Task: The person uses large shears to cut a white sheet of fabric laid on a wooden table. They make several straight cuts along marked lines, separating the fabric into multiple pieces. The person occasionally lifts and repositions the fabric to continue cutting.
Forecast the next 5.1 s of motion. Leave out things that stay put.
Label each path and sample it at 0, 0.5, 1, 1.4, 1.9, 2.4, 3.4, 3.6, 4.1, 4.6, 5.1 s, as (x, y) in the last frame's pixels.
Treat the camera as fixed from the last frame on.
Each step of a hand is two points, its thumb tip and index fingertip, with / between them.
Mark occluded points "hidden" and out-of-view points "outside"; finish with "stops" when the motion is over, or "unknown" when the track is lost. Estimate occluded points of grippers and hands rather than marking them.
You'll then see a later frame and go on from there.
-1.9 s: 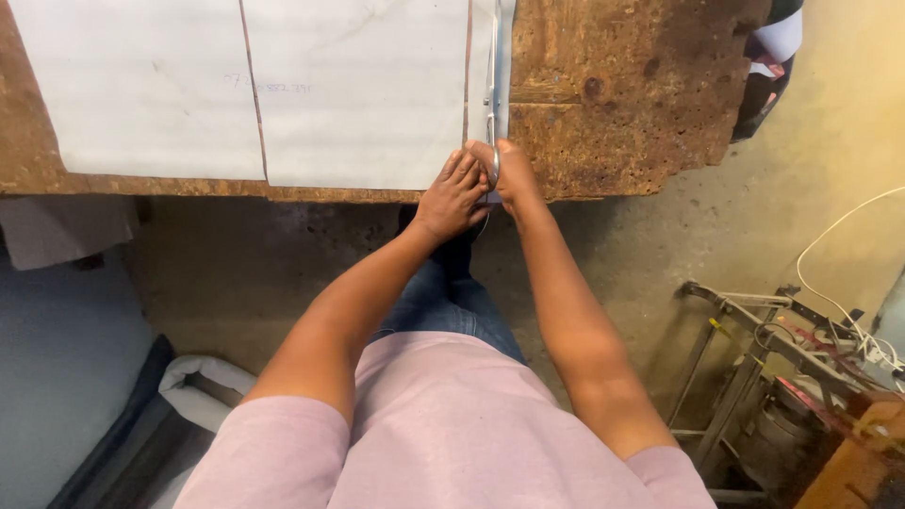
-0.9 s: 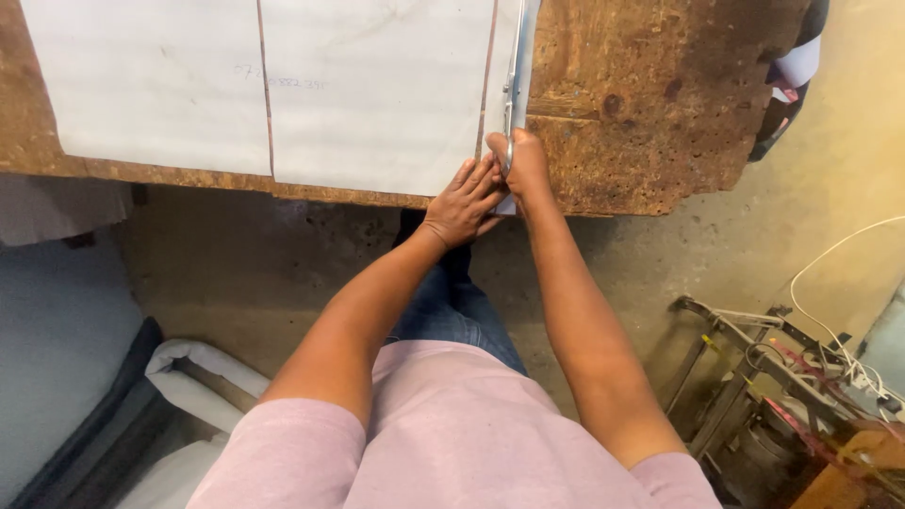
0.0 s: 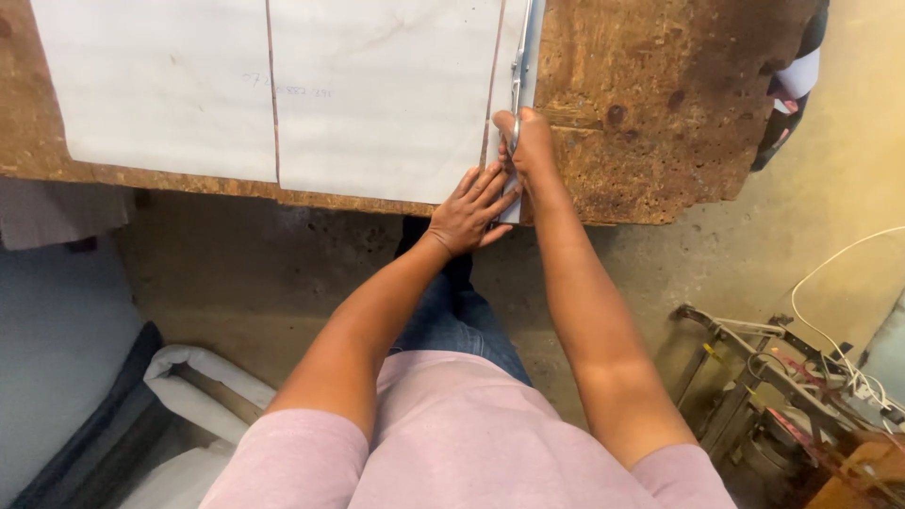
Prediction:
large metal shears: (518, 71) (519, 58) (524, 24) outside outside outside outside outside outside outside outside
right hand: (496, 117)/(499, 130) (497, 106)/(502, 117) (504, 77)/(515, 88) (508, 44)/(520, 56) (506, 30)/(517, 47) outside/(531, 15) outside outside outside outside outside

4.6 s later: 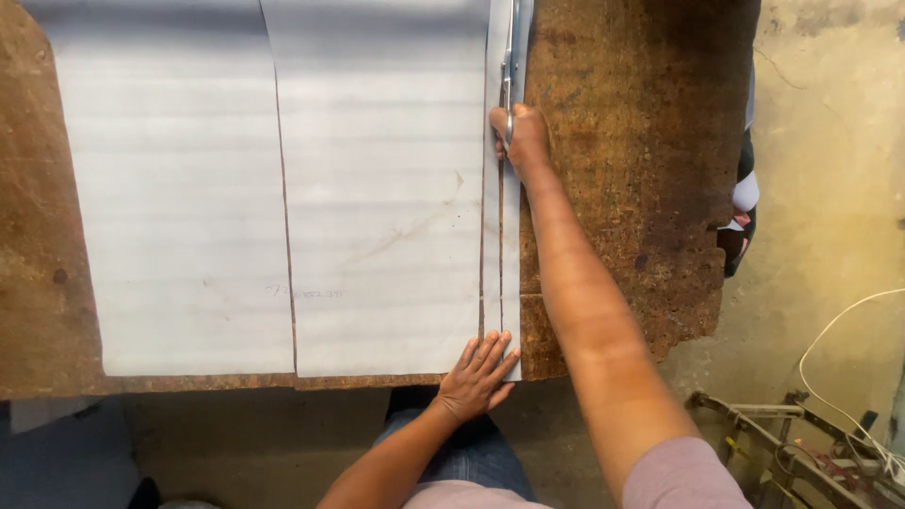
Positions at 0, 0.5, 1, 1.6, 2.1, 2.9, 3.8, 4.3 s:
large metal shears: (508, 68) (508, 74) (522, 206) (454, 254) (466, 246) (582, 456) outside outside
white fabric sheet: (294, 184) (294, 184) (303, 197) (299, 205) (310, 222) (264, 380) (285, 308) (293, 327)
left hand: (511, 383)/(520, 350) (517, 384)/(518, 348) (258, 204)/(204, 195) (187, 276)/(125, 295) (212, 302)/(196, 307) (181, 506)/outside outside outside
right hand: (496, 118)/(506, 127) (491, 117)/(496, 129) (508, 253)/(531, 256) (441, 293)/(478, 282) (466, 291)/(475, 289) (557, 487)/(562, 485) outside outside

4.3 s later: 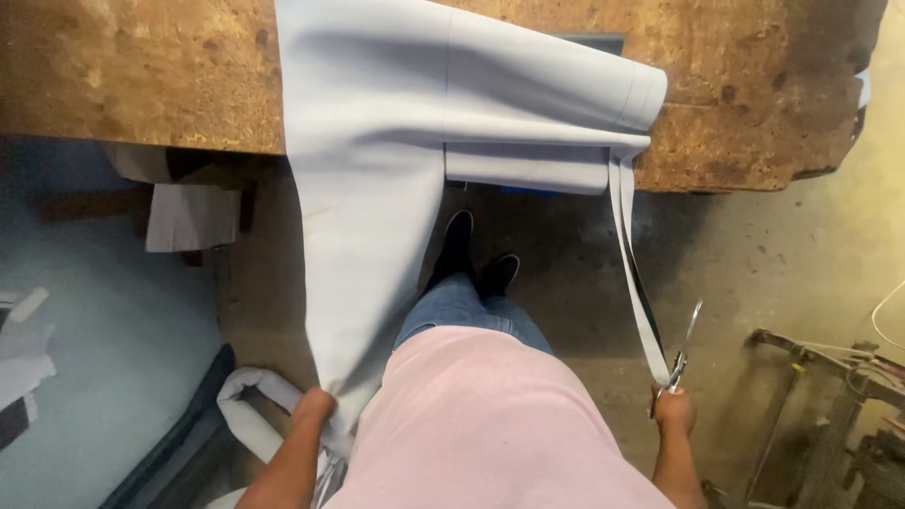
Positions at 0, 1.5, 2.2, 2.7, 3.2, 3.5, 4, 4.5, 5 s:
large metal shears: (682, 359) (704, 339) (740, 341) (725, 328) (763, 249) (729, 150) (737, 101) (717, 117) (717, 117)
white fabric sheet: (424, 141) (475, 136) (460, 149) (438, 137) (437, 131) (439, 127) (442, 115) (442, 139) (442, 116)
left hand: (329, 400)/(327, 400) (464, 107)/(467, 101) (459, 303)/(453, 300) (498, 174)/(488, 142) (501, 149)/(489, 137) (496, 155)/(490, 137) (387, 68)/(388, 64) (279, 49)/(270, 75) (248, 29)/(248, 60)
right hand: (654, 383)/(656, 395) (675, 367)/(673, 369) (693, 359)/(697, 365) (687, 352)/(687, 358) (720, 273)/(735, 295) (690, 178)/(695, 200) (685, 146)/(701, 151) (629, 154)/(627, 167) (674, 104)/(673, 117)

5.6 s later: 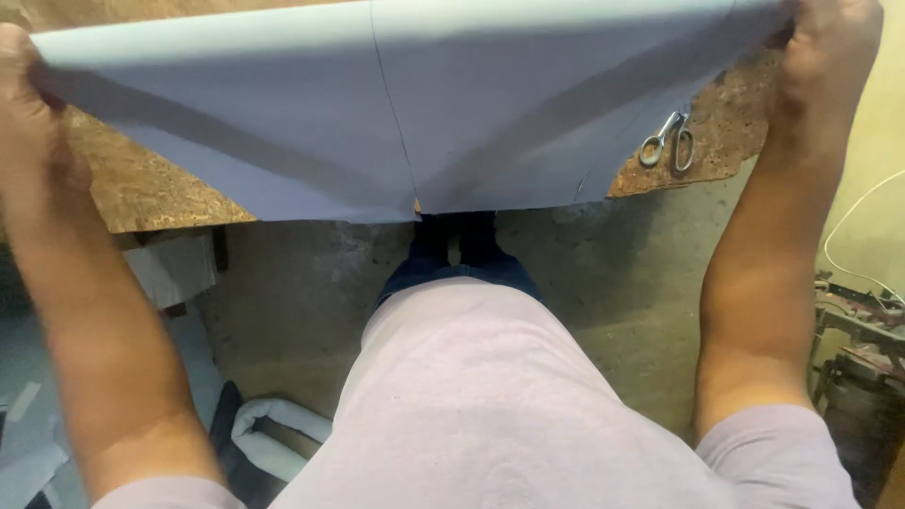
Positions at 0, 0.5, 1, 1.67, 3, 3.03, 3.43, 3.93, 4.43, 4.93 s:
large metal shears: (676, 124) (676, 124) (676, 124) (676, 124) (676, 124) (676, 124) (676, 124) (676, 124) (676, 124) (711, 110)
white fabric sheet: (410, 106) (437, 117) (434, 134) (427, 100) (430, 9) (434, 5) outside outside outside (419, 133)
left hand: (24, 31)/(23, 48) (137, 16)/(140, 40) (226, 22)/(236, 45) outside unknown
right hand: outside/(819, 22) (748, 20)/(738, 40) (651, 12)/(648, 27) outside outside outside (684, 89)/(702, 71) (671, 168)/(689, 150) (679, 159)/(697, 134) (664, 151)/(678, 129)

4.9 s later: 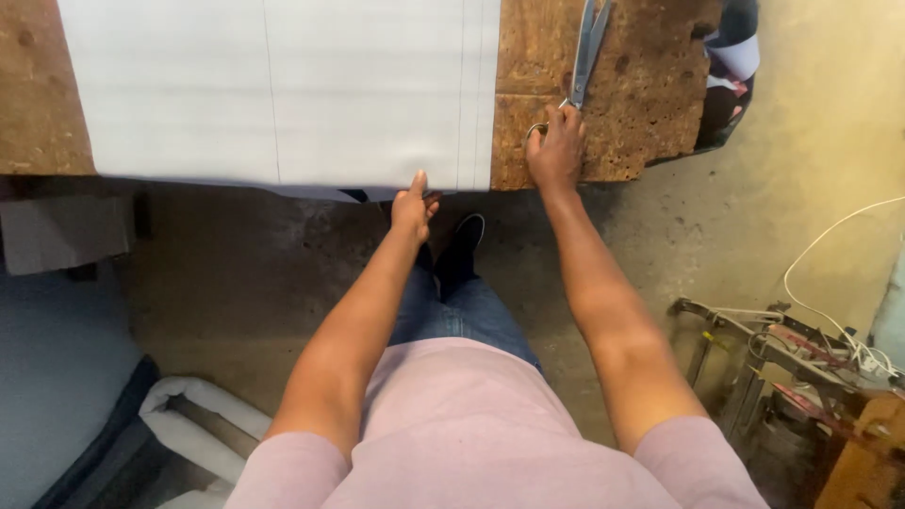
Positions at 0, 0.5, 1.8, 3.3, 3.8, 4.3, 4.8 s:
large metal shears: (578, 88) (572, 98) (474, 118) (471, 339) (451, 298) (450, 293) (448, 291)
white fabric sheet: (290, 92) (284, 109) (281, 123) (288, 138) (290, 143) stops
left hand: (423, 171)/(421, 183) (419, 171)/(423, 193) (437, 166)/(448, 161) (437, 250)/(448, 251) stops
right hand: (535, 133)/(546, 108) (547, 129)/(572, 119) (458, 154)/(468, 166) (475, 391)/(475, 393) (441, 343)/(440, 341) (436, 335)/(437, 335) (433, 328)/(438, 328)

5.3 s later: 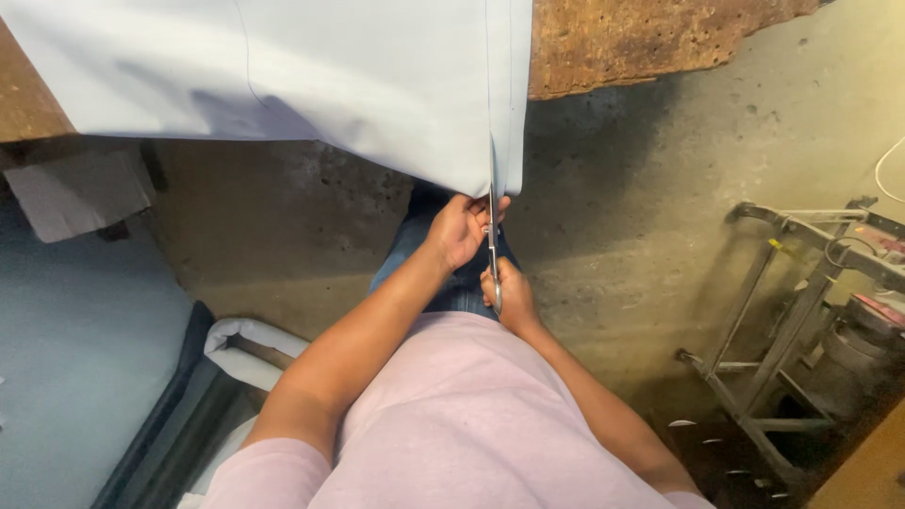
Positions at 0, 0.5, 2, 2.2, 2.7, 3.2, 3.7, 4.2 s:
large metal shears: (493, 233) (493, 210) (490, 130) (491, 126) (490, 88) (488, 75) (489, 43) outside
white fabric sheet: (290, 71) (284, 59) (284, 68) (284, 66) (282, 57) (280, 48) (277, 45) (274, 33)
right hand: (483, 278)/(484, 281) (480, 253)/(485, 261) (480, 180)/(486, 191) (483, 173)/(491, 186) (477, 143)/(485, 157) (477, 128)/(483, 143) (475, 100)/(480, 113) (477, 57)/(483, 71)

